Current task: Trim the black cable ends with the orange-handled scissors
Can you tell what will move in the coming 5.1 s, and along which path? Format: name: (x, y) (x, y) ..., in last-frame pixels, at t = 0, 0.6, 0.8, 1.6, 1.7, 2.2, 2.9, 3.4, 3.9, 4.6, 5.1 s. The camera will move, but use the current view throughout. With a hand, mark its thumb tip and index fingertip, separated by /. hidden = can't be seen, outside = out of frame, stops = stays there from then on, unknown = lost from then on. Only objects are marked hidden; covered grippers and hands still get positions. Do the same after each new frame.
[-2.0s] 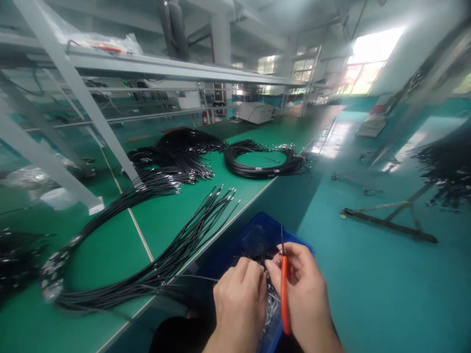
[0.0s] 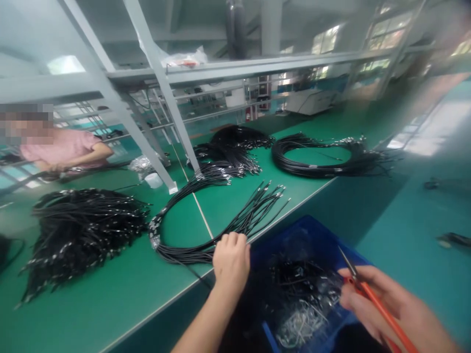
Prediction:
orange-handled scissors: (369, 294) (389, 292) (417, 301) (407, 308) (402, 306) (376, 301) (368, 292) (366, 290) (347, 295) (343, 301) (340, 305)
black cable: hidden (326, 226) (359, 261) (351, 282) (349, 282) (337, 272) (320, 260) (323, 266) (323, 267) (303, 249) (318, 260)
left hand: (251, 249)/(255, 251) (318, 242)/(321, 237) (357, 264)/(365, 273) (354, 290)/(351, 300) (353, 289)/(348, 297) (341, 269)/(337, 279) (311, 262)/(324, 256) (327, 275)/(323, 281) (330, 277)/(319, 282) (308, 255)/(304, 256) (323, 266)/(317, 266)
right hand: (340, 286)/(339, 273) (358, 262)/(363, 255) (377, 266)/(383, 257) (370, 271)/(379, 262) (367, 270)/(372, 261) (343, 269)/(347, 261) (338, 261)/(341, 255) (338, 260)/(344, 253) (331, 267)/(340, 255) unknown

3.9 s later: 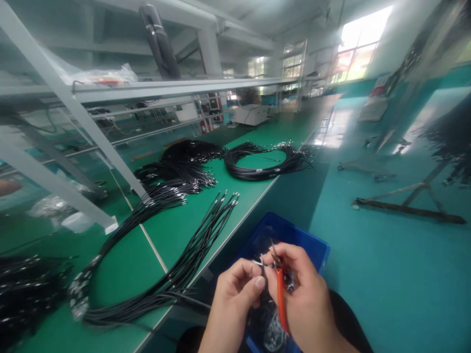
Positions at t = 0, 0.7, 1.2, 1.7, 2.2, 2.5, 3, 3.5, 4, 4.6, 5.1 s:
orange-handled scissors: (280, 289) (281, 295) (281, 300) (287, 298) (288, 296) (285, 310) (304, 288) (302, 287) (296, 292) (293, 291) (315, 285)
black cable: (263, 270) (248, 258) (260, 264) (258, 260) (261, 263) (260, 261) (272, 268) (269, 266) (259, 264) (260, 265) (282, 289)
left hand: (267, 278)/(262, 285) (251, 263)/(249, 265) (264, 269)/(260, 270) (261, 265)/(260, 264) (264, 266)/(263, 269) (261, 266)/(260, 268) (266, 273)/(271, 277) (263, 272)/(268, 279) (257, 269)/(258, 274) (257, 268)/(260, 273) (280, 301)/(285, 302)

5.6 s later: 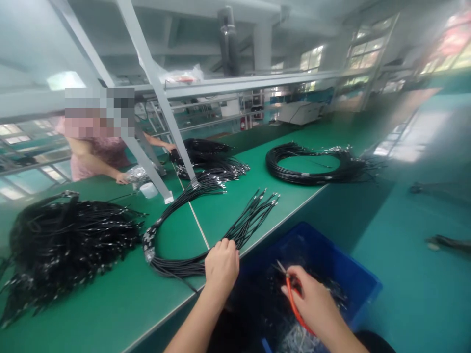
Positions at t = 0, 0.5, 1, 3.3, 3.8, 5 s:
orange-handled scissors: (292, 296) (291, 308) (277, 272) (393, 304) (371, 315) (361, 313)
black cable: hidden hidden (240, 228) (312, 269) (333, 293) (326, 292)
left hand: (234, 250)/(235, 255) (234, 257)/(243, 253) (236, 231)/(235, 226) (306, 277)/(320, 274) (337, 302)/(339, 309) (329, 291)/(322, 297)
right hand: (288, 288)/(286, 279) (287, 300)/(285, 295) (271, 268)/(268, 253) (366, 298)/(366, 282) (336, 291)/(347, 271) (328, 287)/(334, 275)

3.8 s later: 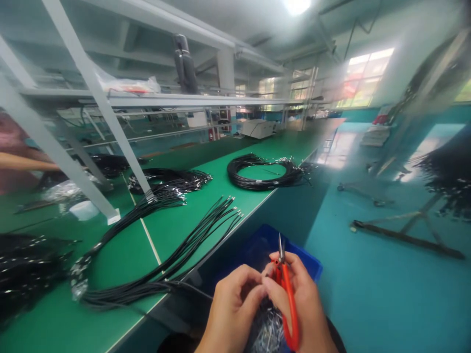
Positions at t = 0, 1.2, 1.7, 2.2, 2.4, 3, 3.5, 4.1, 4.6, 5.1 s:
orange-handled scissors: (286, 289) (280, 290) (281, 288) (277, 282) (275, 285) (275, 289) (258, 297) (267, 311) stops
black cable: (263, 280) (258, 281) (252, 281) (245, 272) (248, 277) (247, 281) (249, 280) (246, 273) stops
left hand: (266, 287)/(268, 293) (259, 279)/(255, 287) (251, 276)/(250, 286) (245, 280)/(250, 280) (250, 286)/(251, 290) (252, 284)/(246, 295) (252, 285)/(249, 293) (248, 277)/(248, 279) (250, 277)/(250, 279) (248, 277)/(252, 278)
right hand: (265, 278)/(274, 259) (258, 276)/(266, 265) (261, 273)/(265, 262) (260, 267)/(264, 260) (258, 271)/(264, 261) (255, 273)/(265, 262) (255, 280)/(256, 268) (244, 308)/(248, 306) (247, 310)/(251, 303) (248, 308)/(252, 308)

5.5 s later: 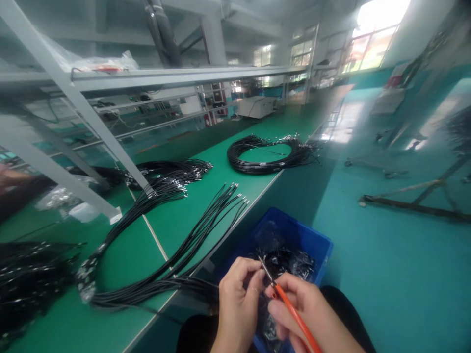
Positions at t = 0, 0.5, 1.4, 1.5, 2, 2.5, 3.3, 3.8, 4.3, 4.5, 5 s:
orange-handled scissors: (287, 302) (306, 289) (302, 300) (302, 300) (296, 295) (303, 287) (290, 278) (323, 270) (312, 272) (312, 273) (317, 285)
black cable: (262, 267) (274, 272) (261, 264) (261, 265) (261, 267) (253, 266) (259, 271) hidden hidden hidden hidden
black cable: hidden hidden hidden hidden hidden hidden hidden hidden (223, 220) (264, 233) (282, 274)
left hand: (260, 270)/(267, 274) (270, 275)/(274, 283) (261, 268)/(261, 275) (262, 269)/(261, 276) (261, 270)/(261, 278) (256, 270)/(257, 279) (260, 275)/(260, 287) (239, 261)/(243, 258) (224, 233)/(223, 229) (261, 238)/(267, 231) (290, 280)/(282, 289)
right hand: (263, 309)/(269, 302) (281, 268)/(289, 255) (288, 304)/(275, 296) (285, 304)/(273, 298) (275, 300)/(271, 297) (276, 290)/(275, 276) (262, 260)/(267, 249) (294, 257)/(298, 242) (287, 260)/(293, 246) (283, 259)/(290, 245) (288, 264)/(298, 248)

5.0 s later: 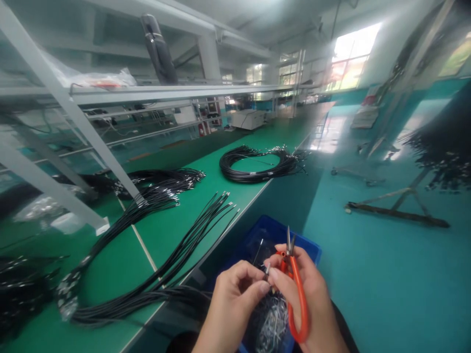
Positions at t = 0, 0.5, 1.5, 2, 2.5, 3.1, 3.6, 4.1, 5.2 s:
orange-handled scissors: (294, 283) (289, 282) hidden hidden (253, 279) (260, 286) (265, 293) (251, 293) (260, 305)
black cable: (266, 276) (261, 282) hidden hidden (220, 275) (227, 273) (233, 278) (236, 277) (237, 269)

